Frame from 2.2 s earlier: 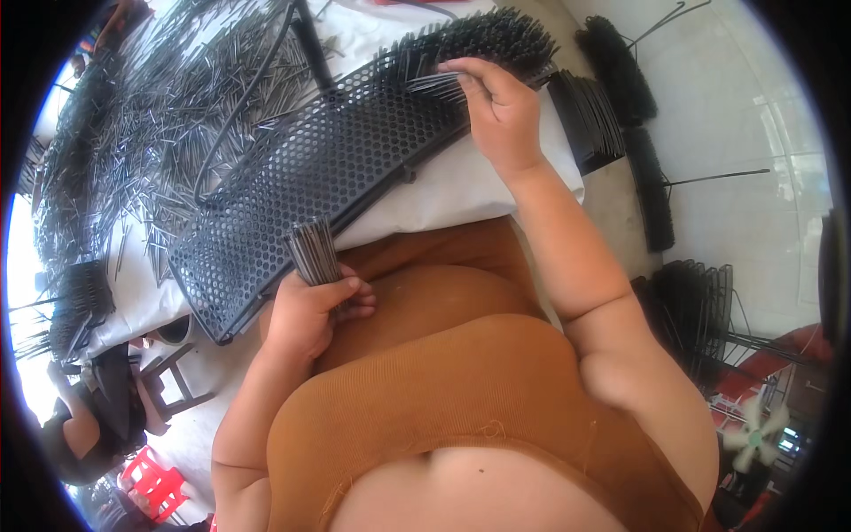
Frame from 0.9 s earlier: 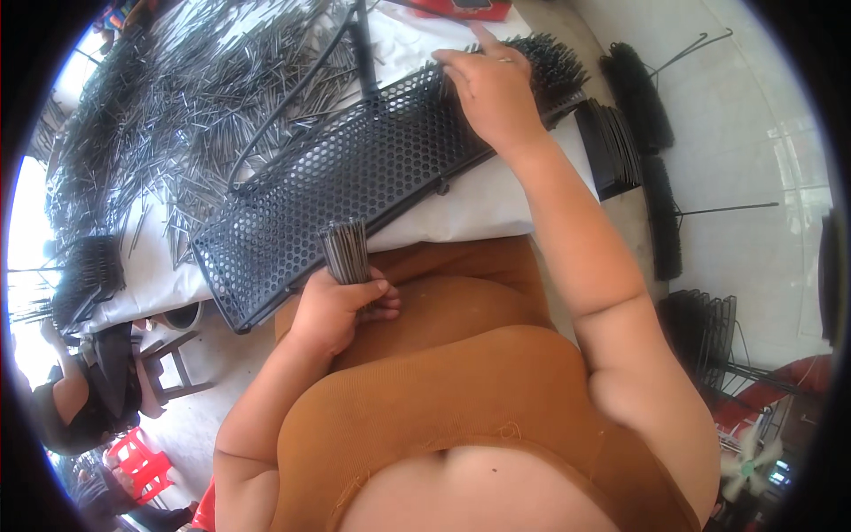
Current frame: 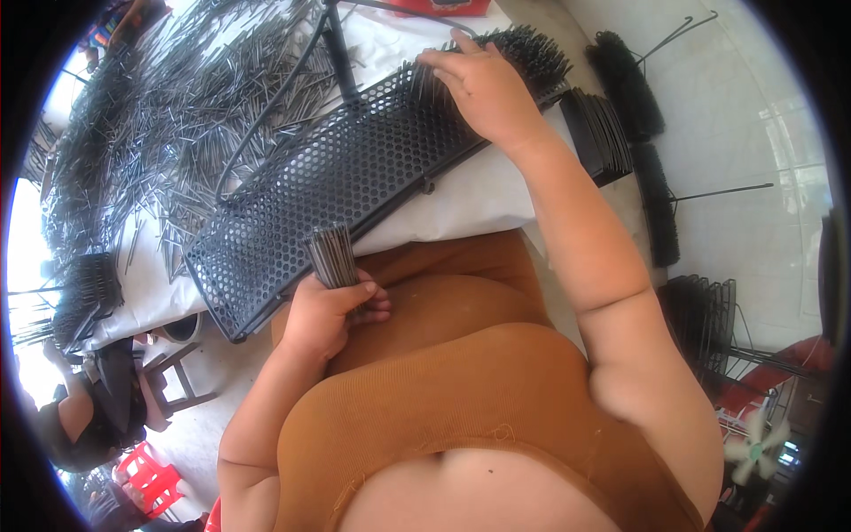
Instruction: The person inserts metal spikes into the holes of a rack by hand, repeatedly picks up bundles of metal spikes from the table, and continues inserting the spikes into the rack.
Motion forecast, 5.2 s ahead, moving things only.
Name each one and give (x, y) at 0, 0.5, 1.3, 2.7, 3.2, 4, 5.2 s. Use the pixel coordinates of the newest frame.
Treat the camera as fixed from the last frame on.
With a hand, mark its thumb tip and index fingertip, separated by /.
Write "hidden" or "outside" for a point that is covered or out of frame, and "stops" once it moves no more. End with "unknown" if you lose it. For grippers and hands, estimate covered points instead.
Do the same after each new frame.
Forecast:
small bunch of metal spikes: hidden hidden hidden (375, 250) (376, 260) (424, 91) (401, 64)
right hand: (440, 72)/(423, 58) (460, 79)/(444, 56) (495, 94)/(497, 91) (368, 254)/(357, 239) (370, 248)/(359, 231) (433, 91)/(437, 86) (395, 71)/(393, 52)

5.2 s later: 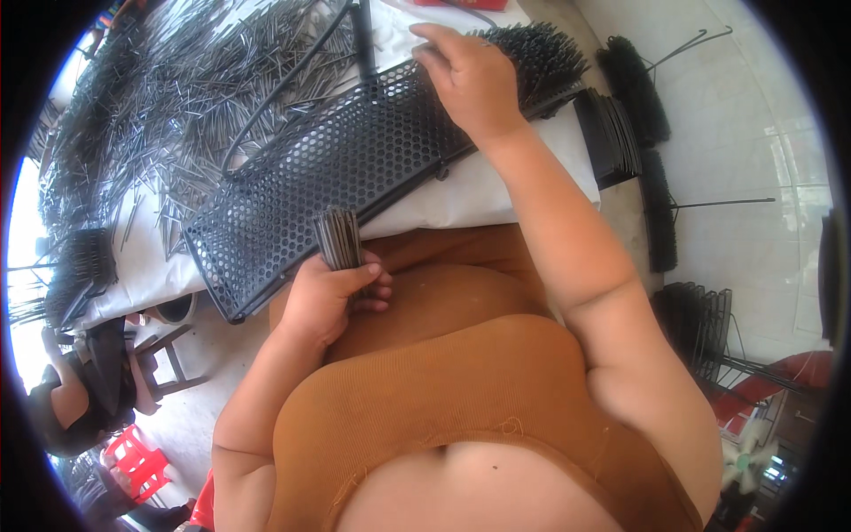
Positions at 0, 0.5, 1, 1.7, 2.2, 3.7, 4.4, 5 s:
small bunch of metal spikes: (425, 48) (423, 32) (430, 31) (389, 40) (384, 35) (388, 43) hidden hidden
right hand: (419, 55)/(418, 36) (415, 37)/(418, 24) (423, 36)/(421, 17) (384, 48)/(377, 29) (382, 40)/(380, 27) (402, 47)/(386, 39) (407, 67)/(399, 61) (435, 52)/(430, 47)

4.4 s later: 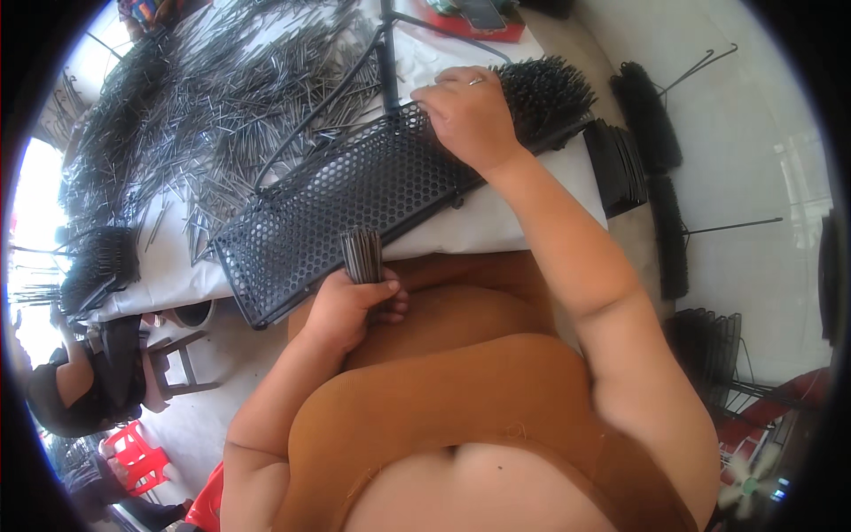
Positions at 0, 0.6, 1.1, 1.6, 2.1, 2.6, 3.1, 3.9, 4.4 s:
large bundle of metal spikes: (363, 259) (362, 261) (422, 299) (418, 286) (388, 256) (362, 253) (363, 253) (372, 262) (370, 259)
single metal spike: hidden hidden hidden hidden (421, 239) (459, 78) (448, 77) hidden hidden
left hand: (391, 282)/(393, 280) (390, 280)/(392, 280) (420, 312)/(415, 302) (414, 305)/(418, 286) (414, 277)/(414, 276) (394, 277)/(395, 268) (391, 270)/(399, 258) (399, 277)/(406, 265) (400, 279)/(409, 266)
right hand: (427, 101)/(420, 95) (452, 87)/(448, 82) (507, 7)/outside outside (436, 220)/(429, 207) (455, 80)/(468, 68) (439, 80)/(444, 67) (394, 234)/(383, 213) (408, 228)/(402, 212)

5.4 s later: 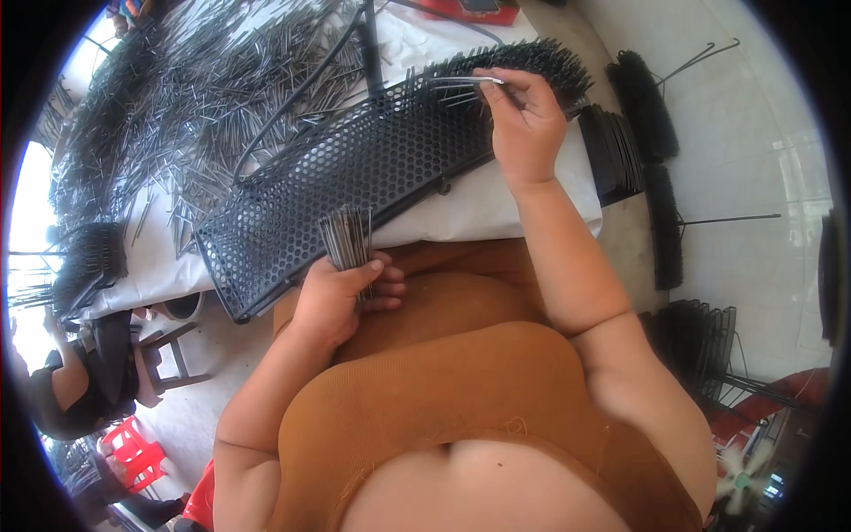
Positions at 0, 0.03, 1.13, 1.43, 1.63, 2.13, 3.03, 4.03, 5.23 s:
large bundle of metal spikes: (348, 241) (349, 241) (349, 242) (348, 243) (348, 243) (347, 244) (345, 246) (346, 262) (345, 257)
small bunch of metal spikes: (465, 88) (466, 88) (460, 95) (456, 96) (439, 94) (433, 67) hidden hidden hidden
right hand: (483, 84)/(490, 74) (482, 84)/(489, 74) (479, 89)/(481, 78) (474, 89)/(475, 79) (452, 93)/(453, 84) (433, 69)/(436, 58) (417, 127)/(421, 123) (360, 246)/(351, 244) (382, 241)/(371, 224)

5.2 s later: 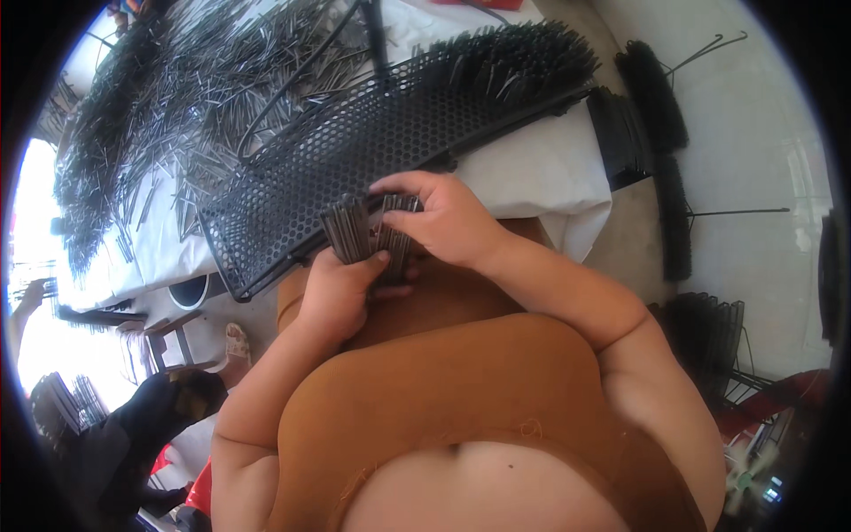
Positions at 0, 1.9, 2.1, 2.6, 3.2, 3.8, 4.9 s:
small bunch of metal spikes: (396, 233) (506, 90) (514, 91) (513, 90) (502, 89) (493, 90) (481, 92)
right hand: (388, 217)/(376, 200) (526, 82)/(523, 72) (541, 83)/(536, 73) (534, 83)/(530, 71) (522, 82)/(517, 72) (511, 84)/(501, 73) (508, 91)/(491, 85)

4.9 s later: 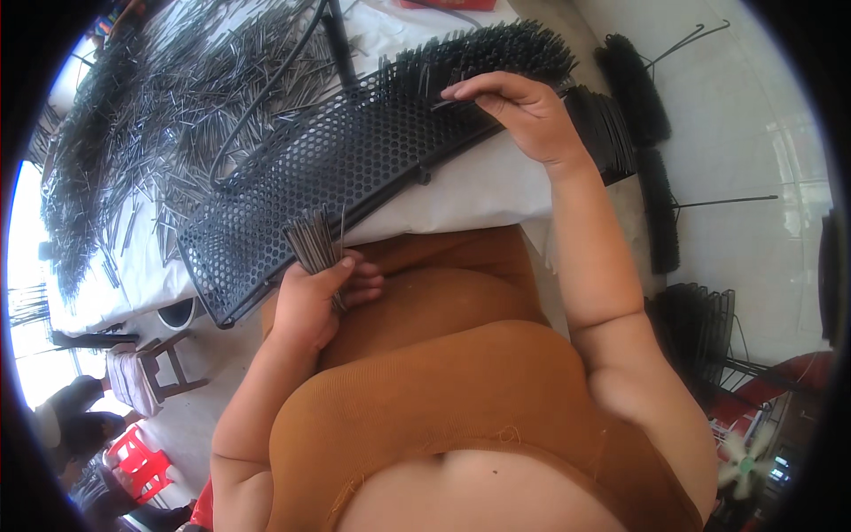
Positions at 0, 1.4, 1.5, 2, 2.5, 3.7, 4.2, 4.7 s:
right hand: (477, 98)/(459, 94) (443, 71)/(432, 54) (440, 70)/(425, 54) (452, 69)/(434, 50) (467, 82)/(452, 57) (468, 93)/(463, 78) (486, 97)/(490, 92) (502, 99)/(504, 93)

